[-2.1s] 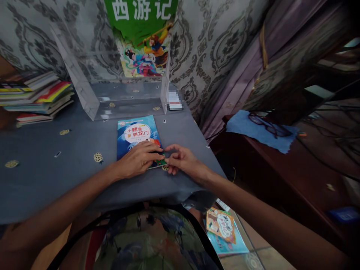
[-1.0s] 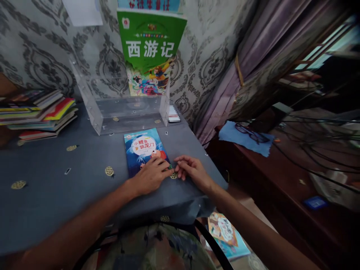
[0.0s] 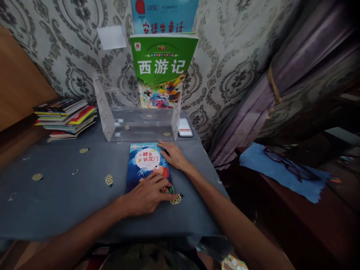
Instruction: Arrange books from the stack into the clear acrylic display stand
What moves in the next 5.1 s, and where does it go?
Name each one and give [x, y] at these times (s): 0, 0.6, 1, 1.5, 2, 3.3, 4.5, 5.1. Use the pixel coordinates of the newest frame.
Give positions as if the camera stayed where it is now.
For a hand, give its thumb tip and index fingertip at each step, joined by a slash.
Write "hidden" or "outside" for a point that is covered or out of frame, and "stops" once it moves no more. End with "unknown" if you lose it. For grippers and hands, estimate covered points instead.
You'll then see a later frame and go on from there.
left hand: [162, 195]/[178, 198] [168, 190]/[178, 198] [166, 190]/[177, 197] [165, 190]/[177, 197] [164, 194]/[173, 200] [162, 151]/[165, 148] [135, 149]/[136, 145] [134, 146]/[136, 145]
right hand: [160, 151]/[155, 145] [161, 152]/[155, 146] [160, 152]/[155, 146] [160, 152]/[155, 146] [160, 152]/[155, 146] [169, 200]/[161, 190] [157, 152]/[156, 143] [157, 152]/[157, 143]

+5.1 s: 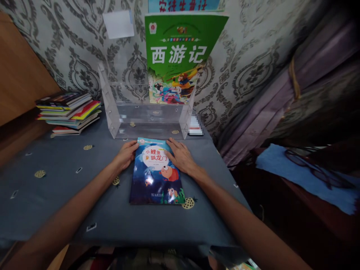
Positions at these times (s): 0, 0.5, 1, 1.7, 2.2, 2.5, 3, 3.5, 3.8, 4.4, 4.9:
left hand: [142, 144]/[143, 143] [142, 144]/[144, 142] [140, 145]/[139, 136] [133, 146]/[139, 144] [132, 146]/[138, 144] [132, 146]/[138, 146] [132, 148]/[138, 148] [135, 148]/[139, 150] [138, 149]/[140, 149] [175, 190]/[179, 180] [166, 210]/[183, 210]
right hand: [166, 151]/[166, 142] [165, 149]/[165, 138] [165, 151]/[164, 140] [165, 153]/[164, 144] [164, 153]/[164, 144] [147, 155]/[144, 147] [164, 152]/[161, 144] [169, 151]/[165, 144] [172, 149]/[166, 142] stops

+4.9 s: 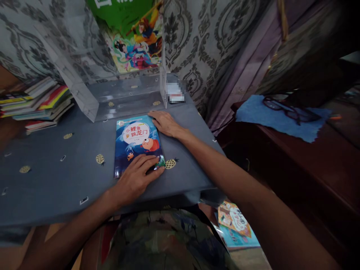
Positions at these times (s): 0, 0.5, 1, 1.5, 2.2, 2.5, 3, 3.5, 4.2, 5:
left hand: [149, 173]/[164, 170] [153, 173]/[163, 172] [115, 155]/[125, 160] [122, 147]/[127, 142] [121, 146]/[127, 142] [121, 145]/[127, 140] [121, 145]/[125, 139] [122, 143]/[127, 137] [127, 125]/[129, 121] [127, 125]/[129, 121]
right hand: [152, 120]/[146, 115] [152, 121]/[147, 116] [152, 121]/[146, 117] [152, 121]/[146, 117] [152, 122]/[147, 117] [152, 122]/[147, 117] [153, 122]/[148, 117] [154, 139]/[151, 131] [137, 128]/[134, 122] [151, 120]/[148, 114]

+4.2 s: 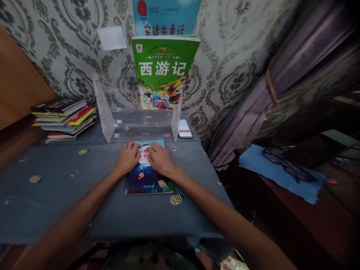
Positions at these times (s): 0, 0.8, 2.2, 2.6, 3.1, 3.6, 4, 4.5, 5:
left hand: [139, 151]/[142, 146] [139, 151]/[141, 147] [159, 190]/[173, 193] [159, 184]/[168, 184] [150, 167]/[158, 166] [130, 154]/[135, 150] stops
right hand: [149, 156]/[146, 149] [161, 150]/[159, 143] [162, 149]/[160, 144] [163, 151]/[160, 145] [164, 170]/[161, 160] [144, 168]/[142, 159] [136, 154]/[131, 144] [137, 156]/[130, 142] [133, 199]/[120, 189]

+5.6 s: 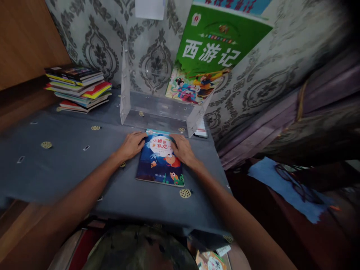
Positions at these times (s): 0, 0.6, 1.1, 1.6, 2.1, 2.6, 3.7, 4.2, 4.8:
blue picture book with carp cover: [161, 154] [161, 154] [161, 154] [161, 154] [161, 154] [165, 150] [172, 141] [170, 141] [173, 137]
right hand: [172, 142]/[168, 136] [176, 147]/[172, 140] [175, 173]/[172, 161] [175, 174]/[172, 160] [176, 174]/[174, 160] [185, 169]/[184, 154] [195, 150]/[194, 133] [193, 148]/[194, 134] [203, 144]/[196, 139]

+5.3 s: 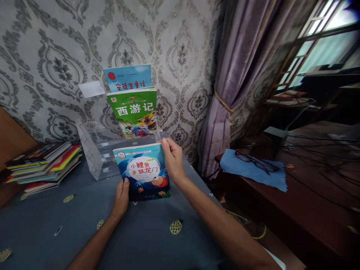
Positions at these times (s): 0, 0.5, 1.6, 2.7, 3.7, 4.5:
blue picture book with carp cover: [144, 173] [145, 172] [144, 171] [144, 170] [137, 180] [137, 176]
left hand: [127, 177]/[132, 176] [126, 176]/[134, 176] [125, 177]/[134, 174] [119, 172]/[131, 170] [111, 180]/[123, 183] [122, 184]/[123, 176]
right hand: [163, 138]/[159, 149] [163, 159]/[166, 172] [159, 197]/[154, 184] [158, 194]/[155, 182] [157, 192]/[153, 185] [156, 179]/[152, 175]

